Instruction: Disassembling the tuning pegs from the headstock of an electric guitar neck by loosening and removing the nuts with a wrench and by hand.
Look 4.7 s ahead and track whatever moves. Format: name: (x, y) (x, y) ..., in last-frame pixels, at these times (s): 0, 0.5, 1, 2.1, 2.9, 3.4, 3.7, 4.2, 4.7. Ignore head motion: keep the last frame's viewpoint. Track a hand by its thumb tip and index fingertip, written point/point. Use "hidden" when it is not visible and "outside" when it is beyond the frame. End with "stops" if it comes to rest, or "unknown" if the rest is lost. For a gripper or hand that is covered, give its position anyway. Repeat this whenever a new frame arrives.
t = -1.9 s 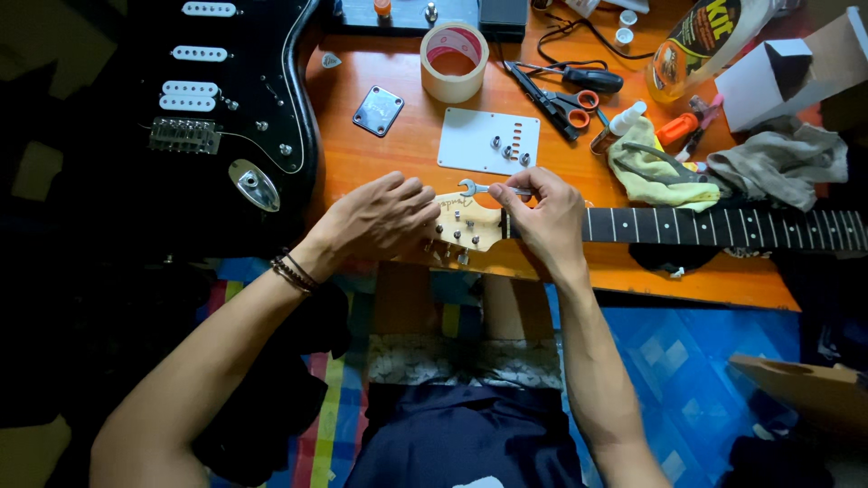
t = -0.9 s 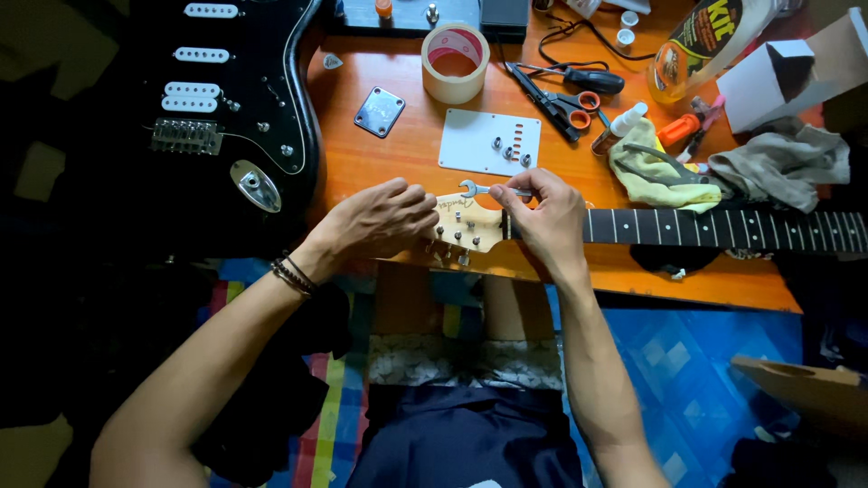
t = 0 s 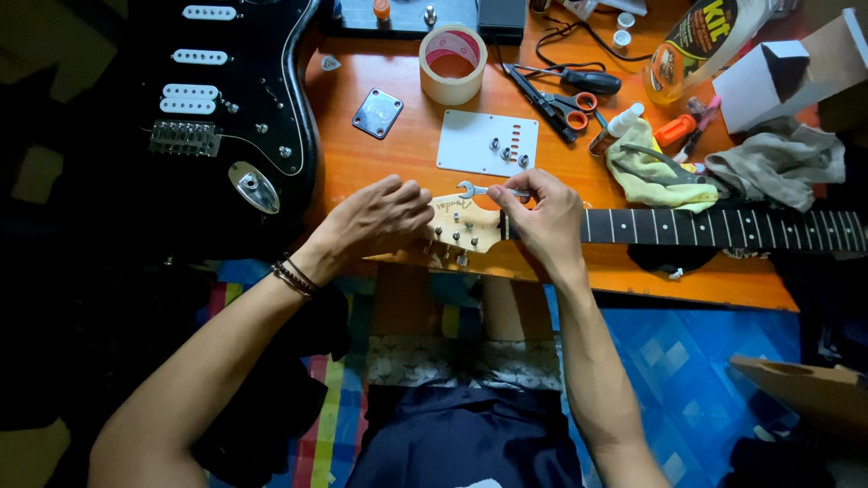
small silver open-end wrench: (491, 191) (490, 191) (490, 191) (491, 191) (525, 161) (536, 160) (533, 159) (532, 162) (449, 197)
chrome tuning peg nut: hidden hidden hidden hidden (453, 145) (473, 142) stops
left hand: (416, 224)/(420, 214) (421, 227)/(422, 216) (425, 226)/(419, 216) (426, 213)/(413, 208) (454, 141)/(454, 142) (469, 144)/(468, 144) (471, 144)/(470, 146) (448, 131)/(463, 120) (387, 238)/(370, 211)
right hand: (488, 189)/(502, 192) (488, 189)/(501, 193) (490, 188)/(501, 193) (489, 188)/(500, 193) (532, 154)/(530, 172) (543, 158)/(538, 172) (540, 158)/(536, 171) (538, 160)/(535, 172) (447, 194)/(457, 193)

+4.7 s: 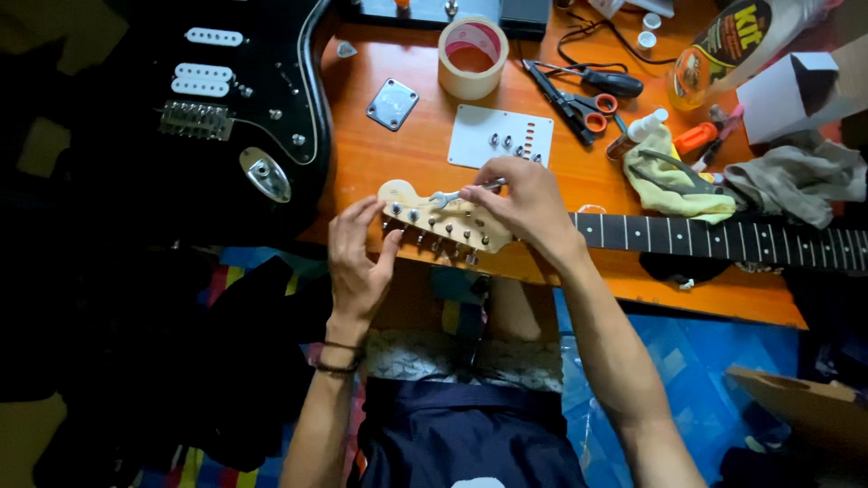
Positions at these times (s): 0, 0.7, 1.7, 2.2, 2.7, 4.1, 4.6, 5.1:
small silver open-end wrench: (465, 192) (440, 205) (428, 187) (439, 207) (439, 201) (441, 203) (436, 195) (404, 185)
left hand: (399, 232)/(383, 203) (417, 226)/(381, 181) (417, 228)/(381, 182) (417, 228)/(382, 185) (417, 227)/(383, 185) (417, 229)/(381, 183) (416, 227)/(383, 184) (409, 223)/(379, 185)
right hand: (463, 190)/(473, 189) (440, 201)/(460, 207) (428, 190)/(425, 185) (446, 211)/(452, 205) (449, 199)/(439, 191) (448, 207)/(439, 195) (445, 201)/(438, 188) (407, 181)/(400, 166)

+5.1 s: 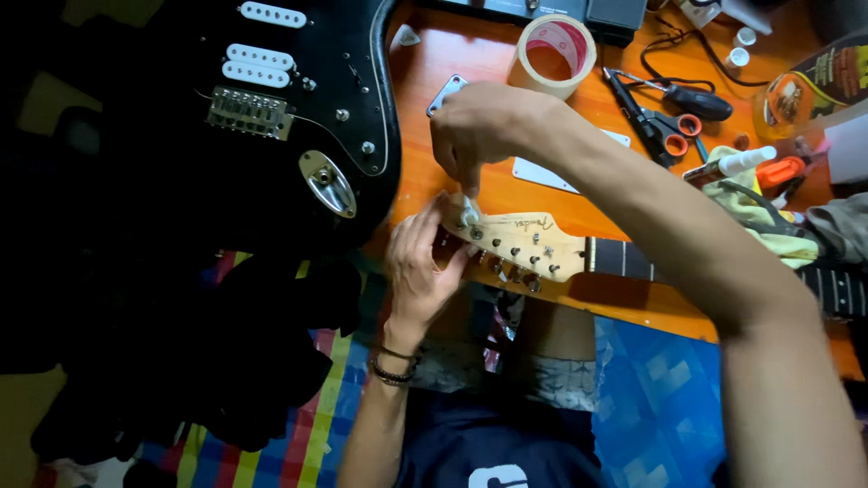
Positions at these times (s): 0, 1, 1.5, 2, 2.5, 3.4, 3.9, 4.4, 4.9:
small silver open-end wrench: (469, 201) (513, 224) (504, 215) (490, 204) (514, 223) (478, 198) (518, 213) (515, 231) (512, 230)
right hand: (474, 196)/(466, 179) (519, 227)/(524, 225) (512, 222)/(503, 208) (491, 213)/(490, 196) (516, 223)/(518, 219) (479, 203)/(477, 194) (520, 213)/(522, 212) (519, 235)/(524, 234) (522, 230)/(519, 225)

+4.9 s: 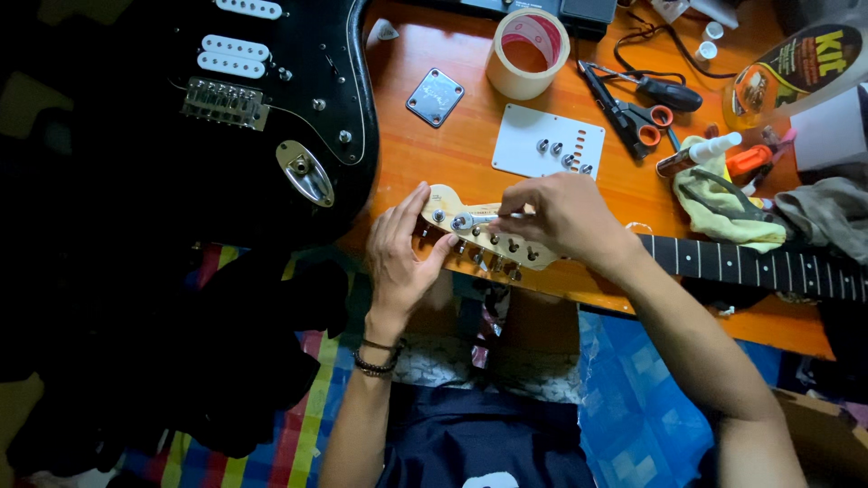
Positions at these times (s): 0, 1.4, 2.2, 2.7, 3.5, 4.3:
small silver open-end wrench: (491, 220) (494, 212) (490, 224) (491, 214) (441, 191) (499, 210)
right hand: (500, 220)/(497, 215) (499, 214)/(501, 211) (510, 234)/(503, 233) (511, 215)/(497, 212) (440, 176)/(437, 186) (513, 214)/(508, 208)

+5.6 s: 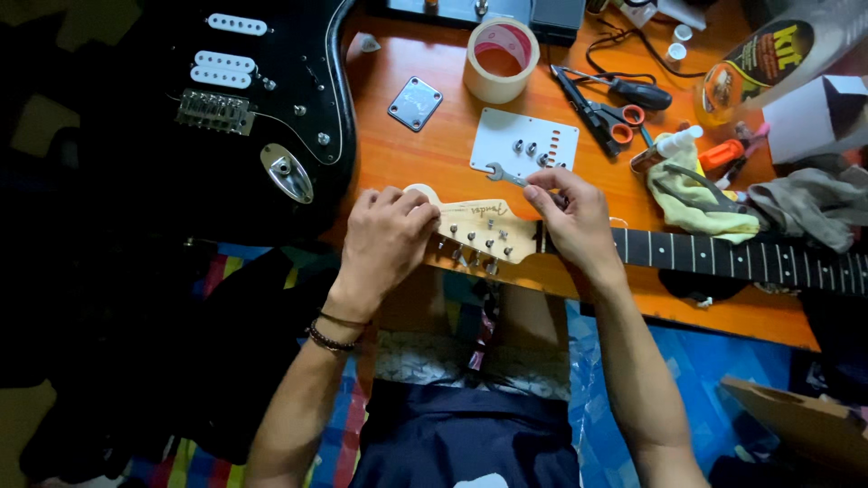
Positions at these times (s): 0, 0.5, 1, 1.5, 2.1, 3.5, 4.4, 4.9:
small silver open-end wrench: (521, 182) (520, 182) (518, 183) (517, 183) (514, 187) (450, 172) (544, 186) (543, 187)
left hand: (434, 222)/(432, 219) (434, 220)/(432, 215) (450, 215)/(431, 212) (430, 229)/(431, 221) (433, 215)/(426, 215) (436, 232)/(429, 198) (448, 215)/(434, 211) (452, 218)/(434, 215)
right hand: (523, 189)/(523, 180) (524, 192)/(524, 183) (523, 191)/(522, 183) (522, 192)/(521, 184) (520, 192)/(517, 183) (460, 157)/(457, 156) (547, 188)/(544, 181) (543, 191)/(541, 182)

